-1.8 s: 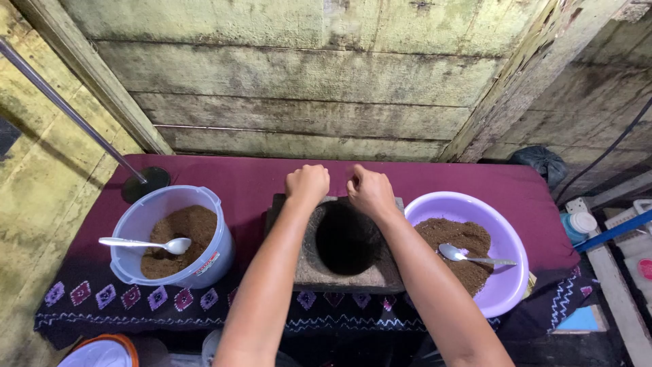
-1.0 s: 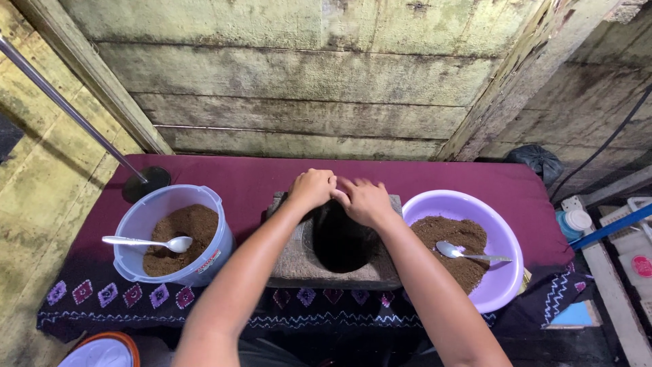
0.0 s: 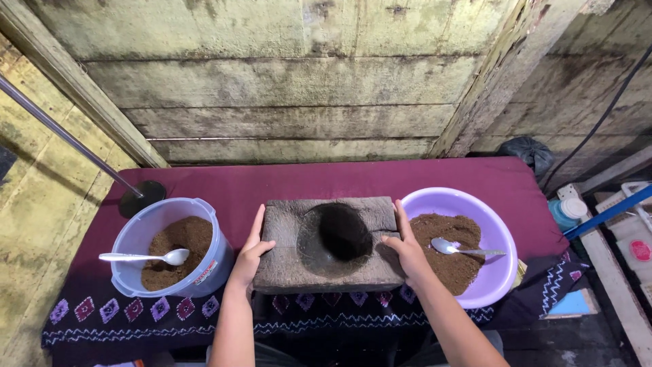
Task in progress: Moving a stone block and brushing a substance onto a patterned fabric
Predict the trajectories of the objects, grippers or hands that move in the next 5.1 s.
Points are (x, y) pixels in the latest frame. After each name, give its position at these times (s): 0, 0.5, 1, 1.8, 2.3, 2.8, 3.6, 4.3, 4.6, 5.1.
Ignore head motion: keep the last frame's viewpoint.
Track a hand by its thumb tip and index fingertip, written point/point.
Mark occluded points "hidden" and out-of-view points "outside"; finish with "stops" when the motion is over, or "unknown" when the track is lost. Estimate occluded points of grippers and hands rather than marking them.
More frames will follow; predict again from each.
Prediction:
gray stone mortar block: (328, 245) (328, 244) (327, 242) (330, 166) stops
purple basin of brown powder: (456, 247) (456, 247) (456, 247) (456, 247) (456, 247) (456, 247) (418, 272) (317, 279) stops
paintbrush with red-tipped handle: (521, 272) (521, 272) (521, 272) (521, 272) (521, 272) (521, 272) (521, 272) (521, 272) (516, 269) (534, 279)
left hand: (273, 243)/(264, 205) (267, 232)/(267, 213) (271, 235)/(268, 211) (283, 147)/(279, 131) (280, 155)/(275, 149) (308, 241)/(310, 230) (364, 271)/(364, 265) (268, 284)/(271, 275) stops
right hand: (384, 239)/(398, 200) (389, 240)/(398, 208) (389, 237)/(393, 202) (388, 159)/(390, 134) (391, 143)/(383, 134) (525, 239)/(521, 227) (481, 292)/(484, 287) (446, 263)/(438, 258) (531, 265)/(528, 249) (564, 277)/(570, 290)

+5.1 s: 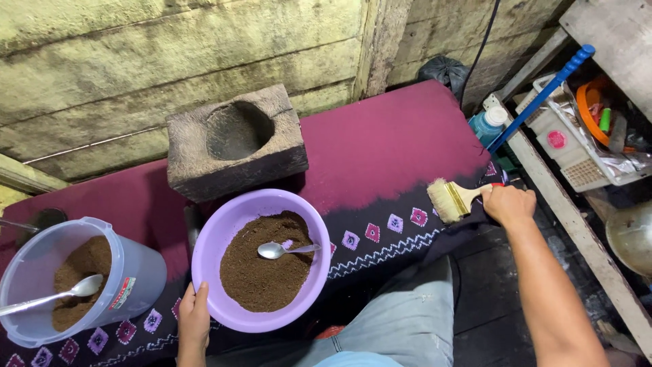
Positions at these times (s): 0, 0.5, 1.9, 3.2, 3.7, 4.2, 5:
paintbrush with red-tipped handle: (464, 198) (472, 199) (536, 192) (337, 201) (520, 132) (389, 181) (359, 242)
left hand: (204, 284)/(210, 276) (244, 313)/(255, 301) (355, 305)/(366, 289) (338, 295)/(347, 264) (335, 295)/(347, 262) (335, 295)/(328, 293) (255, 317)/(250, 305)
right hand: (487, 189)/(495, 199) (490, 206)/(490, 199) (560, 173)/(561, 181) (342, 184)/(346, 189) (518, 113)/(527, 124) (397, 166)/(399, 173) (370, 219)/(371, 226)

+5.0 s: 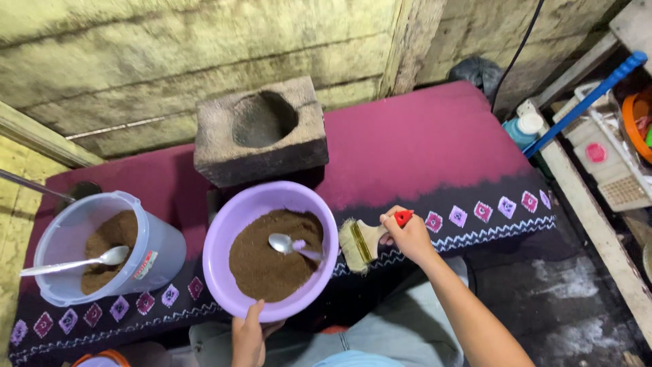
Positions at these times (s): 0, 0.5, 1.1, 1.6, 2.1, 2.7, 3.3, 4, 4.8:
purple basin of brown powder: (270, 251) (219, 153) (235, 92) (242, 86) stops
paintbrush with red-tipped handle: (371, 239) (370, 238) (369, 238) (368, 237) (366, 237) (402, 220) (298, 194) (309, 188) (310, 208)
left hand: (262, 302)/(259, 291) (188, 209)/(182, 209) (224, 133)/(222, 142) (225, 137)/(218, 141) (223, 152)/(208, 154) (275, 266)/(274, 247) (285, 279)/(284, 253) (278, 283)/(285, 266) (220, 265)/(210, 238)
right hand: (383, 217)/(384, 224) (385, 219)/(383, 224) (384, 220)/(383, 226) (382, 219)/(381, 225) (384, 217)/(379, 224) (417, 205)/(421, 209) (313, 183)/(310, 183) (325, 172)/(322, 174) (311, 189)/(315, 191)

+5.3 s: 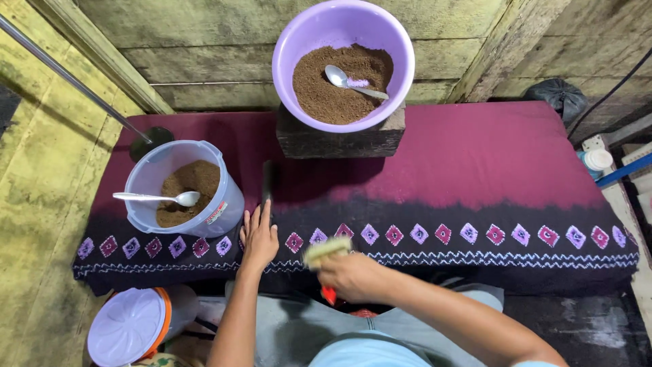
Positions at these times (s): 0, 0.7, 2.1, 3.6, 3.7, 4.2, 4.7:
paintbrush with red-tipped handle: (328, 257) (289, 213) (340, 196) (358, 183) (343, 179) (516, 161) (498, 199)
left hand: (273, 229)/(267, 202) (242, 232)/(243, 223) (249, 242)/(240, 230) (262, 244)/(251, 220) (262, 243)/(251, 221) (259, 246)/(250, 223) (380, 264)/(384, 237)
right hand: (333, 286)/(324, 279) (298, 235)/(294, 228) (344, 218)/(335, 208) (361, 211)/(354, 196) (357, 204)/(341, 193) (503, 174)/(507, 157) (519, 187)/(515, 197)

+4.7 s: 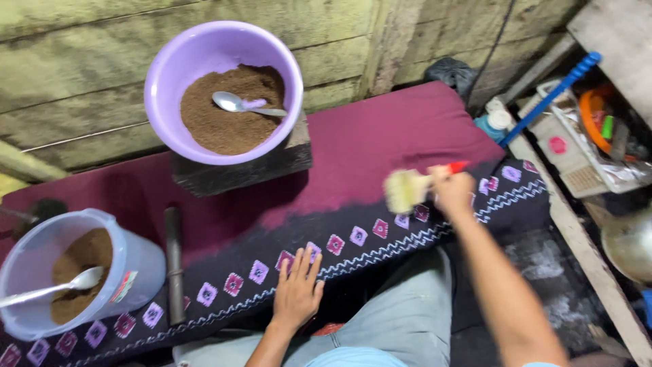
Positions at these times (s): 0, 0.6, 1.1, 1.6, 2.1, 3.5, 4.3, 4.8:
paintbrush with red-tipped handle: (418, 185) (384, 188) (548, 160) (581, 205) (415, 150) (468, 108) (524, 134) (393, 128)
left hand: (323, 282)/(319, 253) (376, 277)/(387, 244) (377, 272)/(394, 252) (388, 269)/(409, 242) (420, 269)/(423, 247) (420, 274)/(433, 252) (416, 285)/(426, 257) (418, 286)/(429, 256)
right hand: (432, 169)/(431, 179) (393, 168)/(395, 177) (563, 142)/(568, 155) (609, 192)/(613, 203) (427, 132)/(428, 144) (490, 89)/(480, 92) (527, 120)/(534, 134) (398, 106)/(404, 119)

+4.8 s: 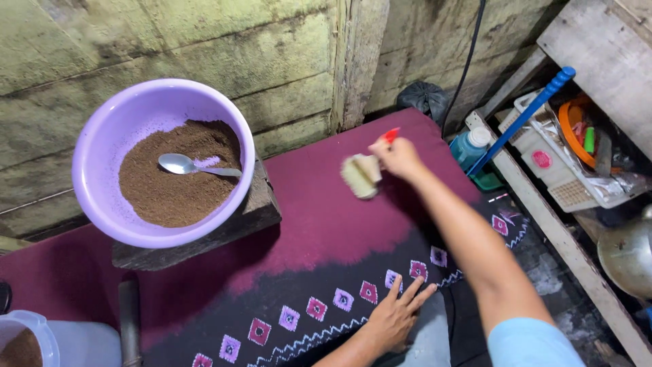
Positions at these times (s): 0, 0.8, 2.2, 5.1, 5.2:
paintbrush with red-tipped handle: (368, 169) (295, 181) (410, 91) (299, 151) (333, 136)
left hand: (410, 348)/(419, 310) (407, 342)/(428, 305) (419, 308)/(427, 300) (418, 329)/(415, 323) (421, 326)/(420, 320)
right hand: (371, 146)/(379, 158) (296, 163)/(298, 171) (420, 93)/(417, 85) (308, 132)/(314, 141) (344, 121)/(345, 128)

